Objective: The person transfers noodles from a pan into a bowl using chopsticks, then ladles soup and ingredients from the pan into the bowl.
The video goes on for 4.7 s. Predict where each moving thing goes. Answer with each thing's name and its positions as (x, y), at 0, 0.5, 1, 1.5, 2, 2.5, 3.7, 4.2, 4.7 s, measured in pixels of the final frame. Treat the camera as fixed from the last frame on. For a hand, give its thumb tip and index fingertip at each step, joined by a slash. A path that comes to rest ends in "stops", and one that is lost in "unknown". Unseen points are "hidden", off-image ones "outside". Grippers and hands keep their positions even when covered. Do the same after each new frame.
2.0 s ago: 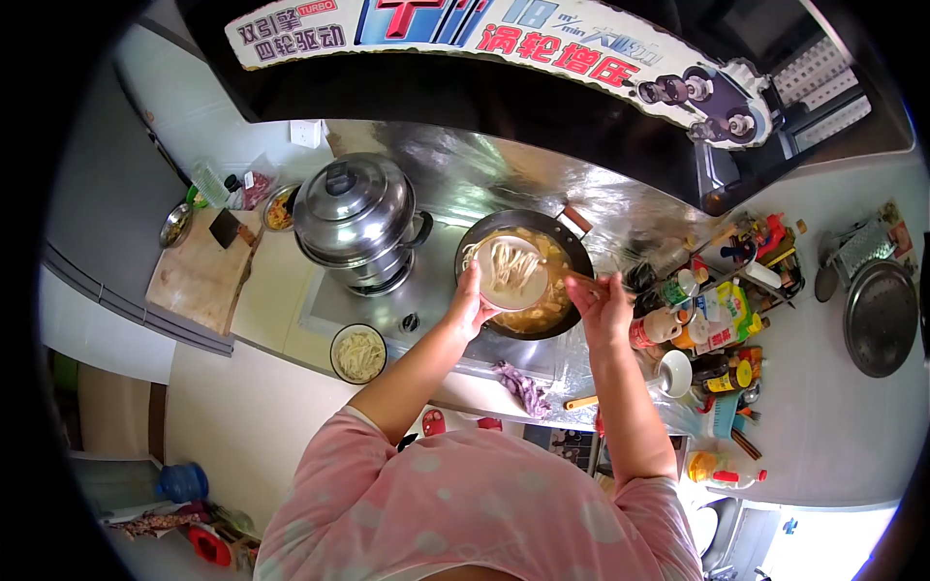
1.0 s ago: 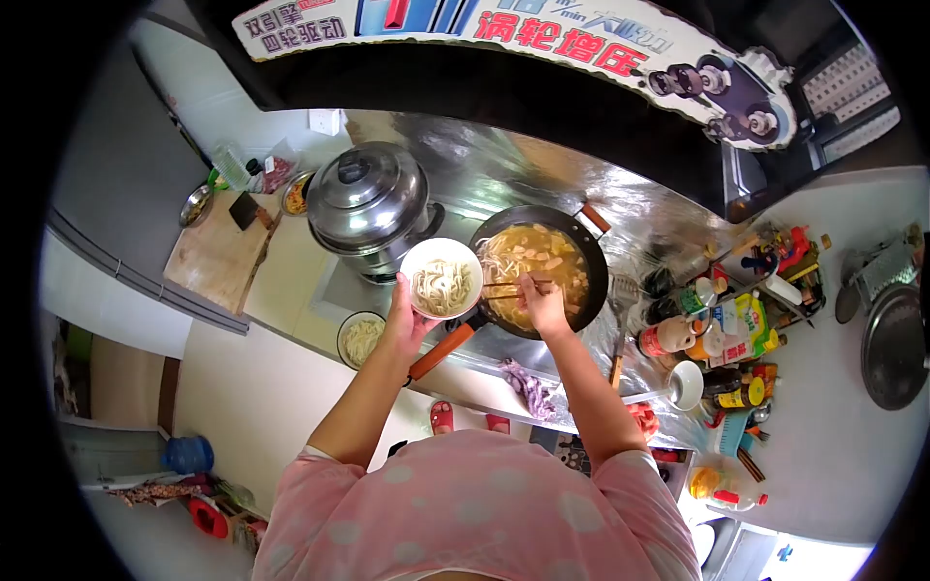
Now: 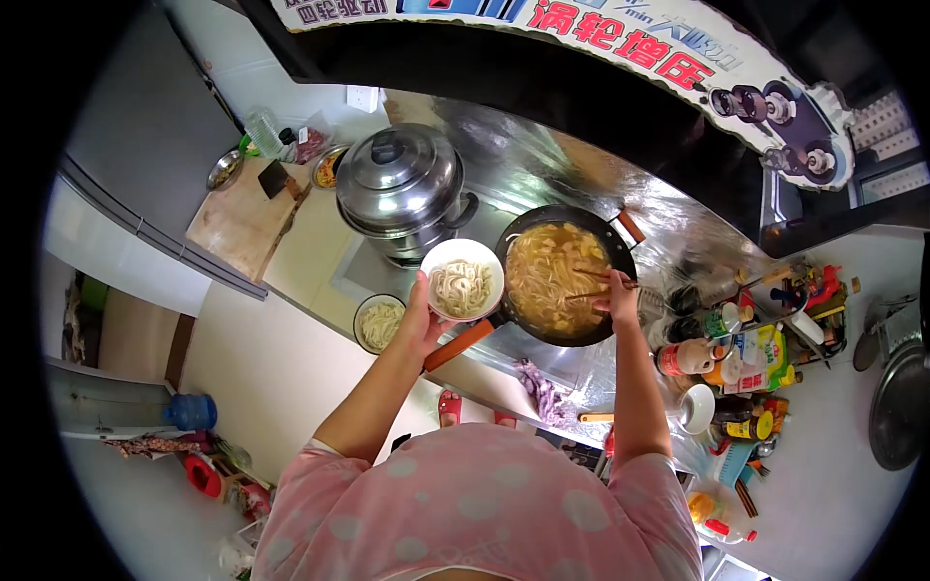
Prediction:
white bowl of noodles: (462, 280) (445, 284) (445, 286) (445, 289) (457, 288) (501, 283) (556, 293) (549, 290) (553, 299)
pair of wooden chopsticks: (602, 285) (568, 275) (563, 284) (567, 274) (591, 267) (651, 276) (625, 317) (620, 333) (584, 347)
left hand: (418, 273)/(444, 273) (399, 280)/(428, 280) (402, 283)/(424, 280) (399, 284)/(429, 284) (417, 279)/(437, 279) (474, 264)/(476, 267) (523, 262)/(546, 274) (516, 261)/(538, 274) (520, 267)/(544, 279)
right hand: (613, 271)/(603, 273) (590, 262)/(575, 270) (592, 276)/(574, 278) (594, 280)/(578, 280) (628, 272)/(612, 271) (684, 285)/(668, 286) (657, 320)/(637, 320) (641, 336)/(628, 339) (591, 340)/(586, 344)

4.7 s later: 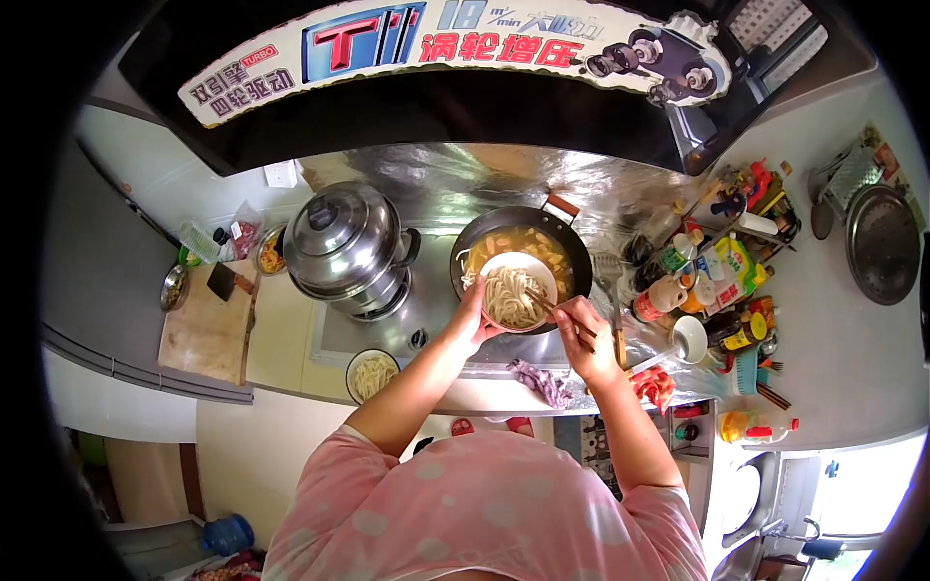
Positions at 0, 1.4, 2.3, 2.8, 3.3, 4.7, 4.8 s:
white bowl of noodles: (517, 292) (432, 310) (435, 309) (460, 304) (505, 295) (496, 293) (498, 293)
pair of wooden chopsticks: (561, 318) (525, 273) (534, 265) (592, 254) (625, 240) (565, 290) (556, 305)
left hand: (478, 275)/(503, 278) (391, 315)/(414, 308) (392, 313)/(414, 307) (424, 299)/(438, 299) (476, 282)/(484, 287) (450, 290)/(478, 288) (454, 289)/(479, 288)
right hand: (565, 310)/(562, 315) (538, 259)/(525, 268) (559, 256)/(546, 260) (620, 249)/(605, 253) (657, 235)/(641, 241) (605, 290)/(588, 295) (591, 295)/(576, 300)

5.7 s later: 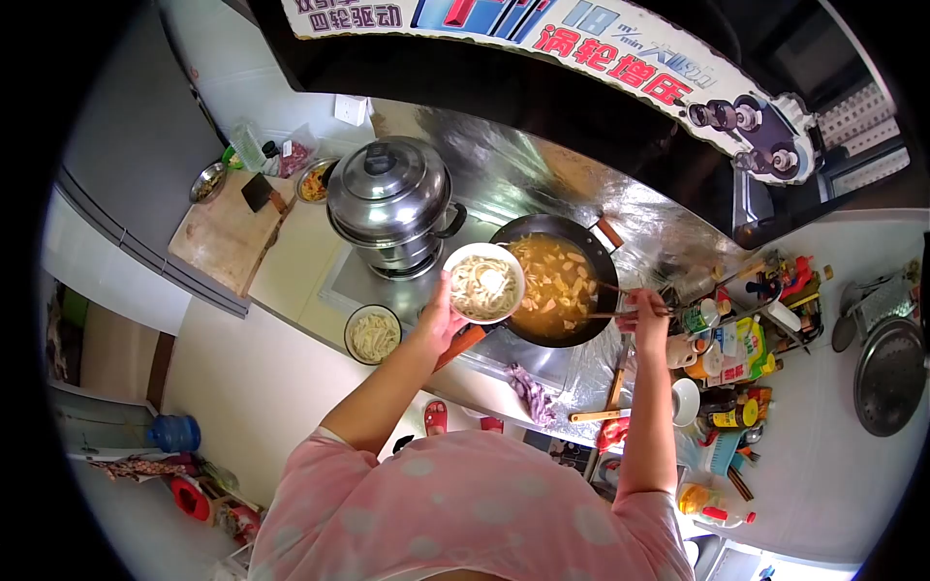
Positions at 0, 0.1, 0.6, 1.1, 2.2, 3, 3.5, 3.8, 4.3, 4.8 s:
white bowl of noodles: (484, 283) (471, 281) (456, 295) (455, 295) (484, 291) (522, 291) (521, 294) (526, 307) (571, 349) (619, 389)
pair of wooden chopsticks: (625, 304) (609, 308) (565, 282) (555, 282) (605, 296) (613, 293) (560, 311) (569, 354) (699, 439) (696, 414)
left hand: (440, 273)/(463, 278) (425, 273)/(449, 275) (411, 291)/(437, 292) (412, 293)/(436, 292) (448, 281)/(462, 284) (486, 276)/(501, 278) (478, 277)/(504, 281) (486, 287)/(510, 294) (537, 326)/(559, 335) (596, 376)/(610, 376)
right hand: (643, 292)/(633, 292) (628, 296)/(622, 295) (581, 271)/(570, 277) (576, 274)/(559, 276) (636, 304)/(622, 302) (655, 292)/(634, 297) (563, 314)/(561, 314) (579, 360)/(574, 363) (697, 451)/(699, 449) (684, 434)/(689, 424)

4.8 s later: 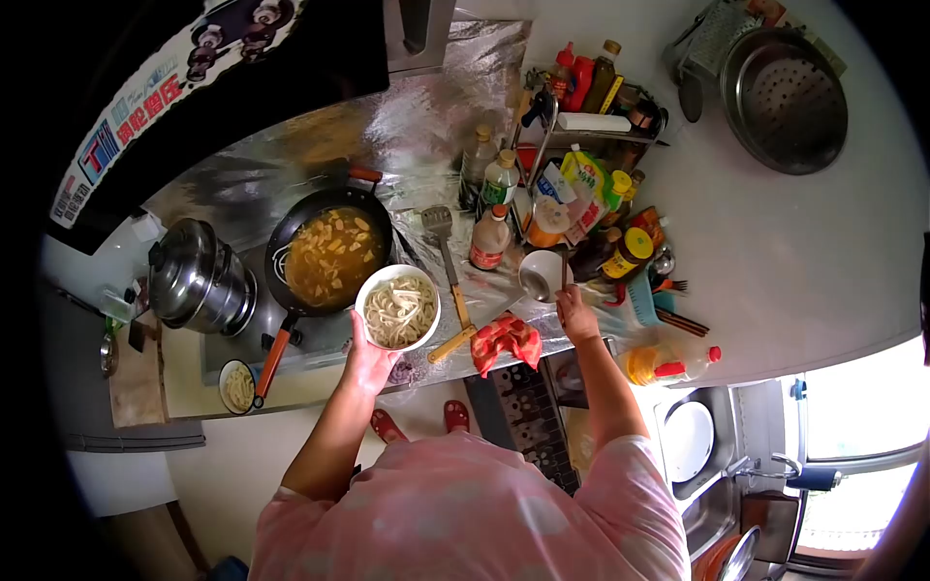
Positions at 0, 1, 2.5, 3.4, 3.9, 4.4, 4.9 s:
white bowl of noodles: (398, 308) (395, 313) (282, 328) (235, 324) (248, 316) (253, 308) (272, 289)
metal ladle with wooden handle: (491, 314) (486, 318) (445, 333) (358, 254) (367, 263) (338, 267) (279, 265)
left hand: (351, 312)/(386, 302) (349, 319)/(381, 306) (241, 325)/(278, 317) (202, 336)/(228, 323) (217, 331)/(242, 316) (224, 320)/(244, 311) (246, 293)/(259, 292)
right hand: (561, 308)/(559, 295) (454, 351)/(459, 330) (412, 394)/(445, 367) (383, 290)/(373, 264) (377, 286)/(385, 269) (355, 277)/(357, 269) (305, 268)/(314, 262)

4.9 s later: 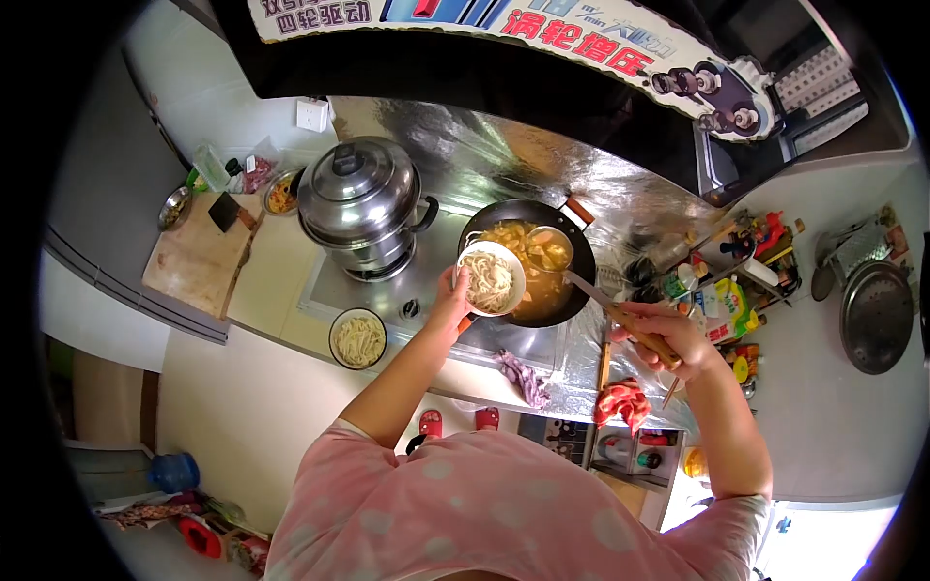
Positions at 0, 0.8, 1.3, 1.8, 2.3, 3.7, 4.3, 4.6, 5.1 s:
white bowl of noodles: (488, 279) (505, 281) (492, 280) (457, 290) (455, 292) (504, 276) (497, 277) (497, 276) (479, 288)
metal ladle with wooden handle: (596, 295) (568, 306) (603, 289) (584, 265) (564, 279) (573, 297) (563, 291) (575, 285) (586, 310)
left hand: (462, 268)/(462, 270) (469, 269)/(482, 268) (453, 274)/(466, 272) (415, 290)/(441, 285) (414, 292)/(439, 288) (467, 266)/(483, 267) (460, 268)/(471, 267) (458, 270)/(468, 268) (437, 282)/(460, 283)
right hand: (641, 321)/(622, 308) (604, 367)/(600, 330) (624, 344)/(624, 315) (595, 305)/(593, 278) (574, 296)/(570, 290) (624, 324)/(603, 310) (611, 360)/(600, 322) (615, 357)/(613, 324) (605, 354)/(604, 330)

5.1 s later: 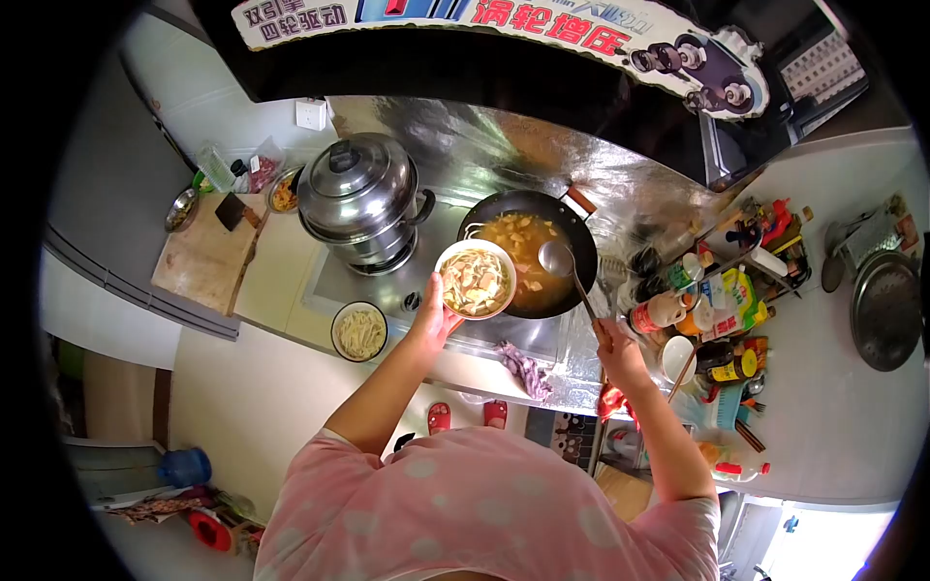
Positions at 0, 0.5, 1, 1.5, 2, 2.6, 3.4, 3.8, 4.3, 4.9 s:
white bowl of noodles: (475, 279) (462, 283) (460, 282) (481, 276) (499, 273) (483, 278) (461, 286) (405, 307) (274, 362) (235, 316)
metal ladle with wooden handle: (584, 301) (558, 311) (573, 296) (590, 278) (567, 300) (584, 289) (563, 283) (555, 289) stops
left hand: (431, 274)/(456, 275) (420, 282)/(442, 281) (419, 280)/(440, 275) (443, 270)/(458, 267) (460, 264)/(476, 263) unknown
right hand: (603, 346)/(603, 321) (577, 339)/(572, 328) (596, 316)/(585, 309) (634, 306)/(620, 292) (612, 343)/(598, 320) (620, 348)/(612, 316) (579, 327)/(570, 302) (537, 321)/(534, 299) (295, 358)/(305, 352) (246, 303)/(253, 300)

